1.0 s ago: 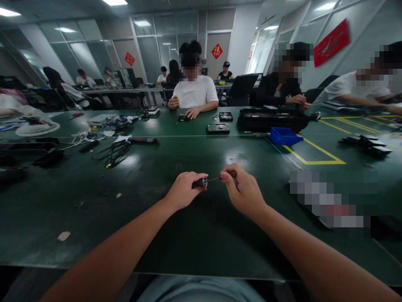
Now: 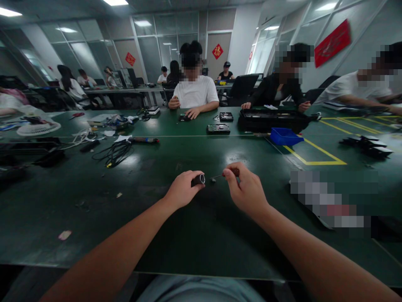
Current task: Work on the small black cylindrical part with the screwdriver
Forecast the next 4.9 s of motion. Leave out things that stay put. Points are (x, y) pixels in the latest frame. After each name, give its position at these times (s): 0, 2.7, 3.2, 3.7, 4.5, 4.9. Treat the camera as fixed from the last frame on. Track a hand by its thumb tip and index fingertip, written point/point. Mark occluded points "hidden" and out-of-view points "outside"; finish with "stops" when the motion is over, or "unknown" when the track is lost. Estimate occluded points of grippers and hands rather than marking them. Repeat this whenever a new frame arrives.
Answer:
red-handled screwdriver: (226, 174) (225, 172) (224, 172) (225, 172) (230, 170) (236, 172)
small black cylindrical part: hidden hidden hidden (51, 175) (209, 182) (204, 181)
right hand: (226, 170)/(225, 173) (223, 170)/(221, 172) (223, 170)/(221, 173) (222, 170)/(221, 172) (230, 166)/(229, 168) (240, 168)/(236, 167)

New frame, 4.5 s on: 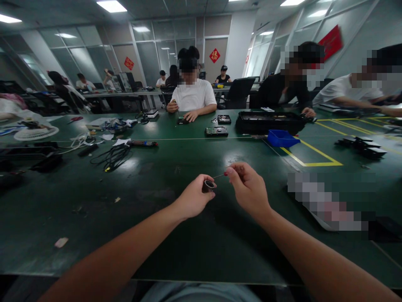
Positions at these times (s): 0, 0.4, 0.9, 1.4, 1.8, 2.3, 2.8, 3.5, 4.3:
left hand: (213, 194)/(215, 183) (209, 194)/(210, 179) (209, 192)/(212, 179) (209, 193)/(213, 180) (208, 192)/(212, 178) (208, 191)/(212, 177) (206, 190)/(209, 178) stops
right hand: (228, 169)/(227, 171) (238, 171)/(234, 171) (223, 174)/(226, 177) (227, 171)/(225, 177) (232, 165)/(226, 168) (234, 163)/(229, 167) (227, 170)/(226, 173) (222, 172)/(234, 183) (228, 170)/(222, 175)

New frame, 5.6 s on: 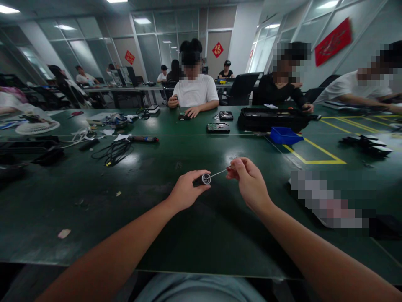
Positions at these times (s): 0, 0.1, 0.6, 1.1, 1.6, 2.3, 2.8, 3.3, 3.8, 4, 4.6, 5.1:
small black cylindrical part: (203, 180) (203, 180) (203, 180) (202, 179) (202, 180) (203, 180) (202, 181) (201, 178) (195, 177) (197, 182) (197, 193) (197, 191)
small round metal insert: hidden hidden hidden hidden hidden hidden (207, 180) (210, 189) (202, 196) (202, 196) hidden hidden
left hand: (208, 186)/(211, 173) (208, 186)/(212, 173) (209, 187)/(212, 173) (207, 185)/(210, 172) (207, 186)/(211, 173) (208, 186)/(211, 172) (207, 187)/(211, 175) (205, 185)/(207, 173) (206, 178)/(202, 174) (206, 184)/(206, 184) (202, 204)/(204, 196) (205, 196)/(208, 192)
right hand: (235, 158)/(230, 164) (235, 159)/(230, 164) (233, 167)/(229, 172) (231, 168)/(224, 171) (234, 159)/(228, 164) (236, 160)/(231, 164) (229, 166)/(226, 168) (227, 167)/(224, 169) stops

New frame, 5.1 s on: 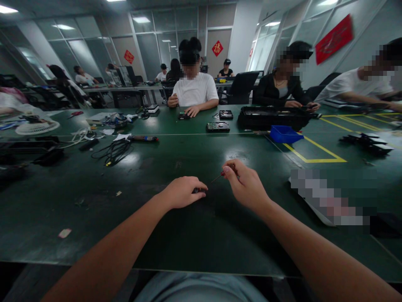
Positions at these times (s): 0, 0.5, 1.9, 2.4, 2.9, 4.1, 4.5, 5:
small black cylindrical part: hidden hidden hidden hidden (60, 181) (202, 178) (202, 179) (199, 177)
right hand: (225, 167)/(222, 170) (224, 168)/(222, 171) (221, 168)/(219, 171) (221, 168)/(219, 171) (221, 167)/(218, 170) (234, 160)/(230, 163) (223, 168)/(227, 173) (225, 168)/(222, 167)

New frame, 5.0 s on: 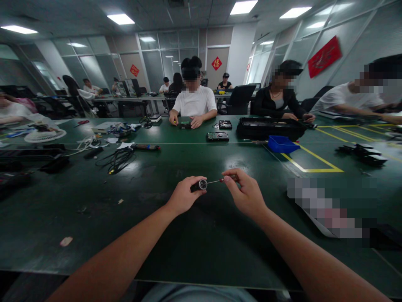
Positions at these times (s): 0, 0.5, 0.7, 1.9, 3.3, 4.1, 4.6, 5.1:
right hand: (225, 177)/(221, 176) (224, 176)/(220, 177) (225, 175)/(221, 174) (234, 165)/(228, 173) (230, 173)/(224, 182) (232, 167)/(227, 174) stops

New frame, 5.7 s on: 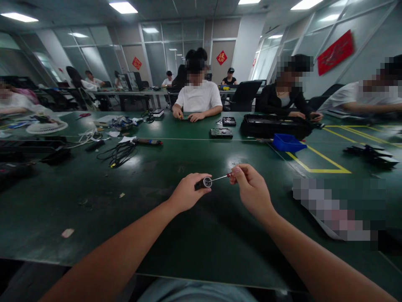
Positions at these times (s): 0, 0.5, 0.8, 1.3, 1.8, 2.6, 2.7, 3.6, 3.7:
right hand: (235, 167)/(231, 173) (230, 175)/(227, 174) (236, 171)/(226, 176) (235, 172)/(225, 172) (237, 165)/(228, 169) (238, 166)/(231, 170) (237, 166)/(231, 170) (230, 173)/(224, 177) (231, 173)/(224, 173)

